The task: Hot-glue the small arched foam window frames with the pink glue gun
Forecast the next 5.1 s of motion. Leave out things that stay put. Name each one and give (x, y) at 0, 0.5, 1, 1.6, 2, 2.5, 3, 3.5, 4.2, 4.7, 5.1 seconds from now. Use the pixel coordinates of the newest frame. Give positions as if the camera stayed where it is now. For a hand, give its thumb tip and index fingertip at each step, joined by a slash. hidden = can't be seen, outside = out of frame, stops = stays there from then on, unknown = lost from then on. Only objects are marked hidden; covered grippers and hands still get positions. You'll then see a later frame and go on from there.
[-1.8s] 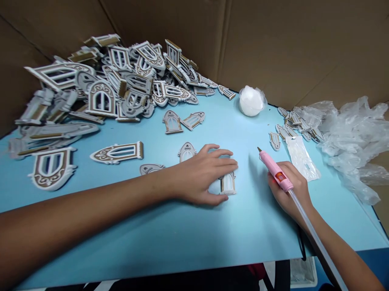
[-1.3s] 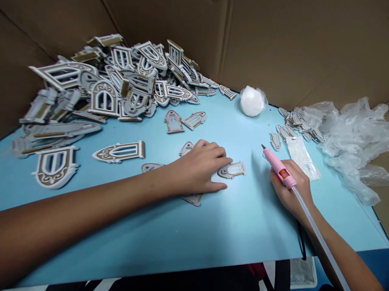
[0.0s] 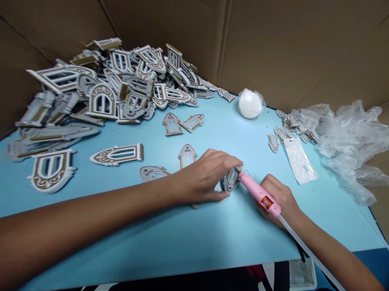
pink hot glue gun: (260, 194) (260, 192) (263, 176) (274, 170) (276, 171) (267, 185) (254, 202) (253, 202) (253, 201) (262, 182) (275, 173)
small arched foam window frame: (231, 179) (231, 177) (227, 174) (243, 161) (263, 130) stops
small arched foam window frame: (194, 204) (194, 204) (194, 204) (194, 204) (196, 191) (205, 176) (217, 183) stops
left hand: (226, 189)/(241, 167) (227, 187)/(240, 167) (226, 189)/(237, 163) (224, 182)/(225, 170) (188, 202)/(212, 174) (204, 191)/(222, 154) (215, 202)/(230, 164) (216, 203)/(231, 166) (216, 202)/(229, 164) (217, 202)/(230, 165) (212, 162)/(210, 152)
right hand: (261, 192)/(263, 202) (261, 191)/(263, 201) (264, 183)/(261, 183) (272, 175)/(268, 173) (271, 174)/(269, 174) (256, 187)/(262, 194) (252, 198)/(253, 206) (251, 198)/(254, 208) (251, 200)/(249, 203) (266, 187)/(259, 186) (273, 177)/(269, 175)

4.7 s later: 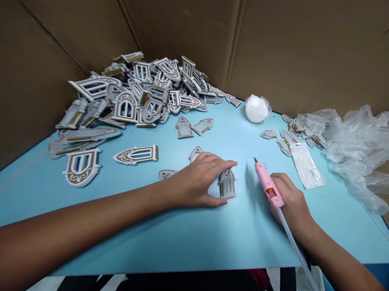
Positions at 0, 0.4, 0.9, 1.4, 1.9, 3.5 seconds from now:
pink hot glue gun: (269, 185) (281, 176) (281, 172) (280, 172) (262, 196) (302, 158)
small arched foam window frame: (227, 184) (226, 185) (227, 175) (224, 180) (228, 177) hidden
left hand: (224, 202)/(237, 167) (221, 164)/(218, 154) (220, 189)/(227, 173) (218, 195)/(229, 164) (226, 192)/(234, 161) (262, 195)/(244, 184)
right hand: (272, 189)/(265, 189) (279, 180)/(275, 178) (279, 176)/(275, 174) (276, 175)/(275, 176) (260, 196)/(259, 202) (287, 159)/(285, 162)

